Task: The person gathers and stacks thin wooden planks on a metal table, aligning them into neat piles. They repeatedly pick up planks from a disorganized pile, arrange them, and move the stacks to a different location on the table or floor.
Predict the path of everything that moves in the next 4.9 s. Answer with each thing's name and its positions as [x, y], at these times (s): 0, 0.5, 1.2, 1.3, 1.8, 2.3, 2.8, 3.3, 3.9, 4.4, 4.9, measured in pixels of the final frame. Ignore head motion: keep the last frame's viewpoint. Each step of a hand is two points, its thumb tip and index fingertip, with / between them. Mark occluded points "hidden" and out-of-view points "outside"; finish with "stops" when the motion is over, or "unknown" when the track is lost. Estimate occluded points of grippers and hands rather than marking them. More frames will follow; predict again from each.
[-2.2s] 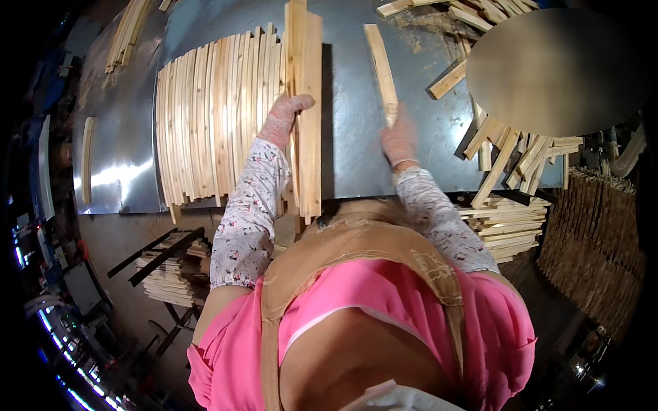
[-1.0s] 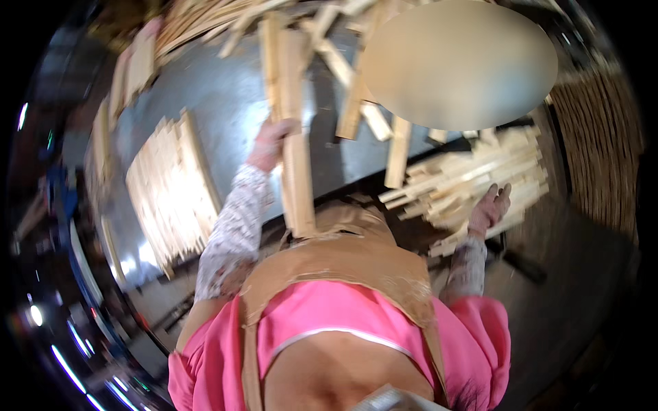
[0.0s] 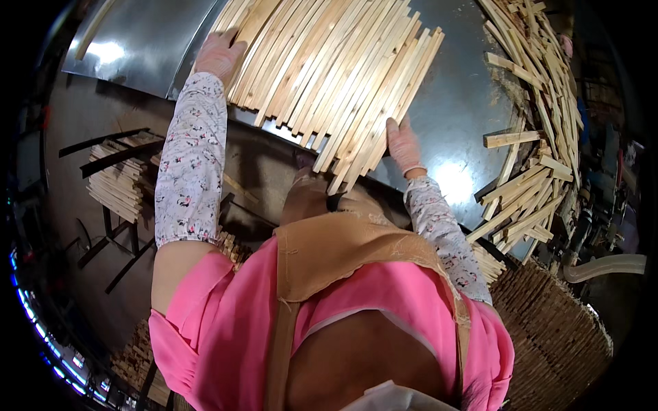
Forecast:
row of aligned planks: [365, 87] [364, 91] [392, 99] [391, 96] [396, 101] [497, 38] [410, 98] [403, 81] [412, 80] [380, 81] [378, 81]
flat wooden plank: hidden hidden hidden hidden hidden hidden hidden hidden [408, 50] [281, 32] [294, 41]
left hand: [240, 47]/[230, 31] [290, 136]/[288, 137] [315, 140]/[304, 123] [328, 143]/[320, 126] [371, 73]/[349, 61] outside [364, 71]/[370, 48] [379, 107]/[376, 76] [396, 88]/[387, 73] [289, 56]/[271, 49] [279, 50]/[284, 13]
right hand: [389, 119]/[403, 112] [393, 119]/[412, 111] [427, 100]/[434, 94] [426, 101]/[433, 93] [419, 81]/[438, 75] [537, 48]/[555, 36] [449, 112]/[456, 92] [432, 47]/[438, 37] [444, 74]/[450, 69] [423, 80]/[438, 73] [311, 45]/[314, 39]

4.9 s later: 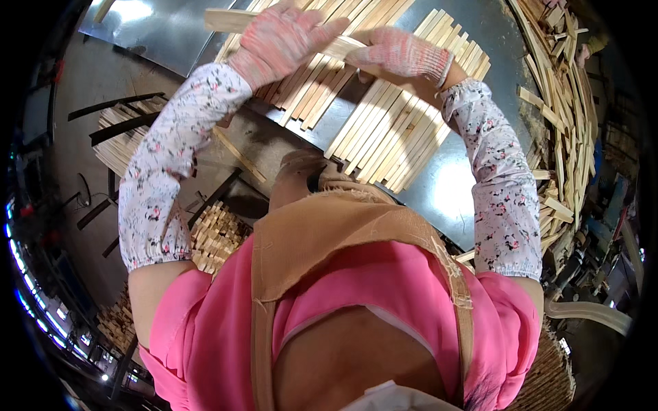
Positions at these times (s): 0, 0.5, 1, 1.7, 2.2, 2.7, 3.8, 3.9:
flat wooden plank: [334, 46] [296, 3] [296, 3] hidden hidden hidden hidden hidden
flat wooden plank: hidden hidden hidden hidden [404, 3] [434, 77] [273, 17] [255, 11]
left hand: [317, 53]/[328, 14] [296, 62]/[273, 40] [324, 74]/[313, 60] [330, 76]/[324, 56] [391, 59]/[386, 48] [369, 29]/[375, 4] [186, 16]/[174, 1] [181, 16]/[170, 1]
right hand: [352, 56]/[355, 47] [417, 0]/outside [461, 13]/[469, 9] outside outside [437, 79]/[423, 74] outside/[283, 5] outside/[270, 1]

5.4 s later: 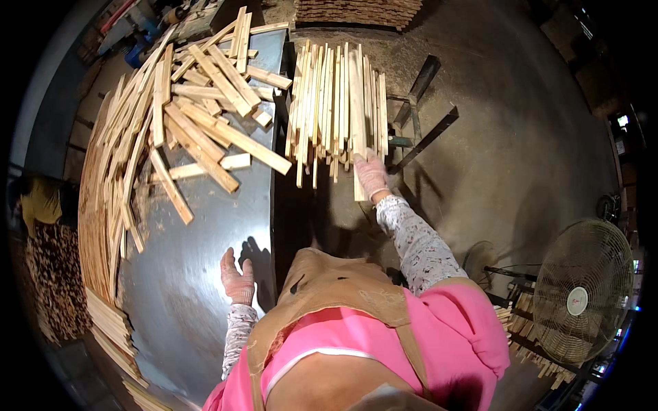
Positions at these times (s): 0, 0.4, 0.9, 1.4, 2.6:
flat wooden plank: [358, 123] [356, 106] hidden hidden hidden
left hand: [247, 263]/[229, 249] [256, 202]/[245, 189] [313, 111]/[296, 104] [269, 114]/[273, 124] [273, 120]/[273, 135]
right hand: [355, 156]/[365, 151] [352, 117]/[362, 117] [357, 123]/[357, 121] [362, 120]/[373, 122] [370, 106]/[380, 111]

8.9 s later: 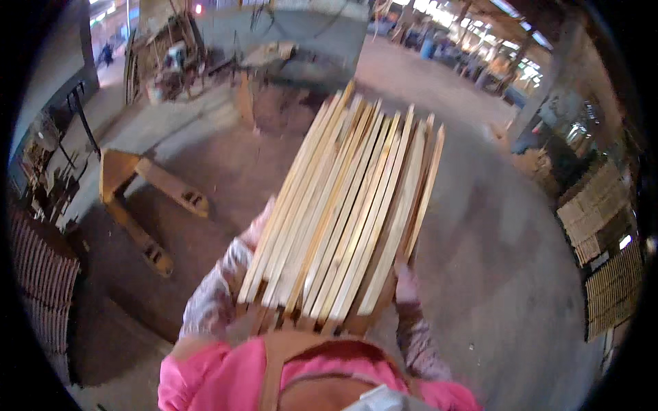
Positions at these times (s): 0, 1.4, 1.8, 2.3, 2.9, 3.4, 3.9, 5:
large stack of thin planks: [344, 211] [256, 283] [272, 322] [299, 310] [281, 336] [296, 318] [295, 317] [276, 328]
left hand: [285, 204]/[291, 191] [194, 346]/[215, 330] [218, 396]/[217, 386] [234, 394]/[238, 401] [233, 408]/outside outside/[259, 405] outside/[256, 407] [238, 375]/[242, 380]
right hand: [393, 259]/[409, 243] [309, 269]/[296, 263] [301, 305]/[301, 301] [310, 290]/[309, 289] [312, 302]/[309, 297] [321, 291]/[319, 297] [307, 292]/[312, 292] [273, 318]/[278, 285]

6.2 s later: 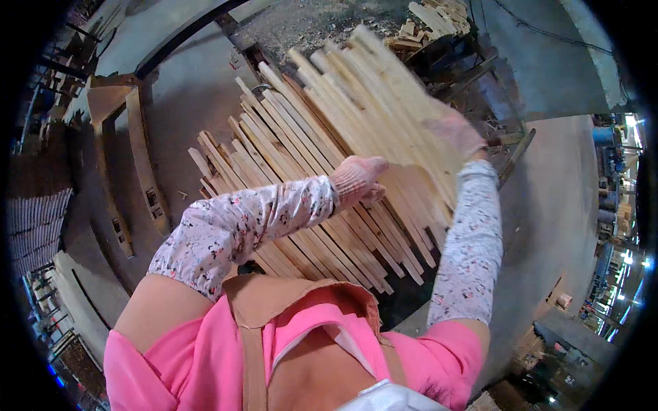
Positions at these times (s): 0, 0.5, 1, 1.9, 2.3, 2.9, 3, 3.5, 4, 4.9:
large stack of thin planks: [298, 195] [298, 195] [298, 195] [298, 195] [298, 195] [298, 195] [298, 195] [319, 176] [321, 176] [324, 182]
bundle of thin planks: [386, 134] [384, 126] [384, 125] [389, 124] [393, 124] [397, 125] [398, 126] [403, 123] [406, 122] [408, 130]
left hand: [387, 166]/[382, 174] [393, 176]/[400, 144] [374, 185]/[375, 165] [247, 38]/[245, 29] [233, 57]/[236, 63] [226, 96]/[224, 104] [213, 128]/[215, 133] [284, 269]/[282, 256] [295, 256]/[287, 248] [294, 249]/[288, 238]
right hand: [416, 121]/[419, 98] [395, 110]/[423, 98] [397, 116]/[420, 104] [400, 129]/[427, 116] [408, 136]/[429, 125] [414, 128]/[436, 122] [414, 124]/[436, 120] [409, 113]/[430, 110] [414, 109]/[434, 107] [421, 104]/[435, 104]

